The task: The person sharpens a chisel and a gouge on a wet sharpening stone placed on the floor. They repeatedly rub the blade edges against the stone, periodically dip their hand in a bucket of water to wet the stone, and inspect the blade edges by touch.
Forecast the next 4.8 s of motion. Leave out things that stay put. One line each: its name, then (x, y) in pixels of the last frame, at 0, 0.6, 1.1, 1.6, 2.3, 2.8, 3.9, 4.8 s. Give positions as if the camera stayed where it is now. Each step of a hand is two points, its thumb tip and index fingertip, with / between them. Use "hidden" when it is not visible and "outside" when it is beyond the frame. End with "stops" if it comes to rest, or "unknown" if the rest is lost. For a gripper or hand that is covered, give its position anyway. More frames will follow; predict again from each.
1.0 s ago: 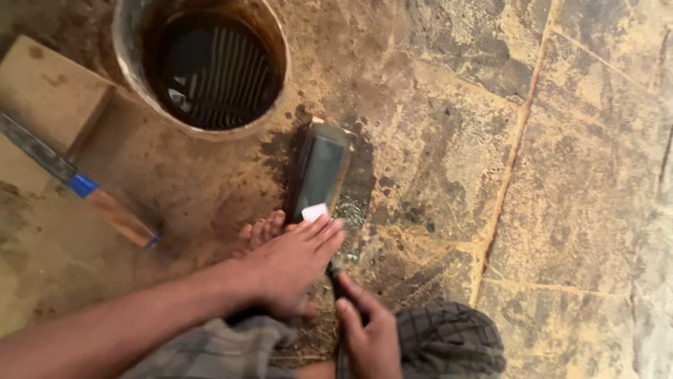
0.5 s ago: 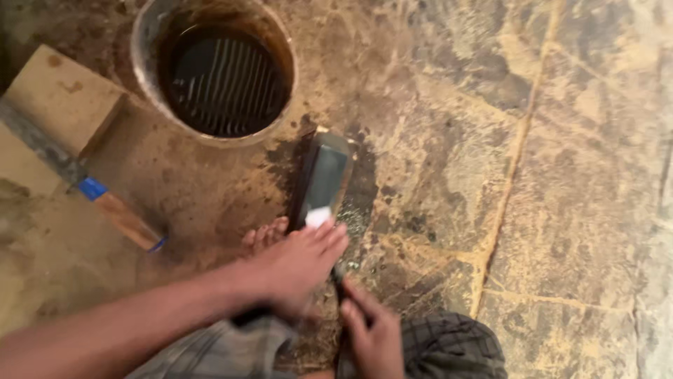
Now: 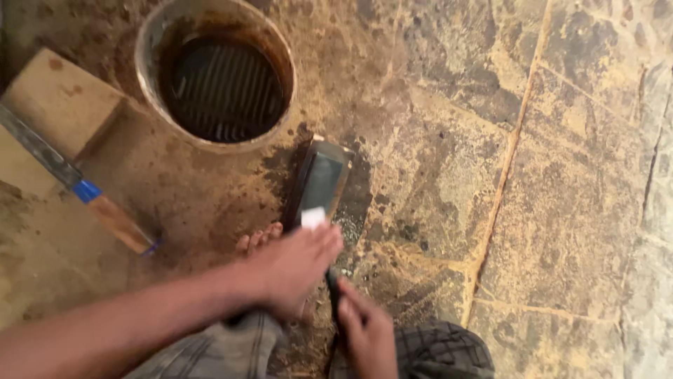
chisel with dark green-black handle: (330, 275) (338, 238) (349, 213) (348, 218) (335, 265) (353, 202) (344, 246) (345, 275)
left hand: (316, 320)/(349, 226) (327, 288)/(351, 196) (343, 278)/(365, 177) (344, 274)/(364, 178) (320, 283)/(363, 202) (347, 219)/(376, 143) (348, 271)/(346, 205) (361, 243)/(359, 217)
right hand: (340, 294)/(340, 271) (354, 270)/(349, 254) (364, 248)/(356, 232) (358, 242)/(349, 224) (352, 267)/(339, 273) (365, 227)/(362, 209) (360, 283)/(343, 270) (351, 327)/(325, 297)

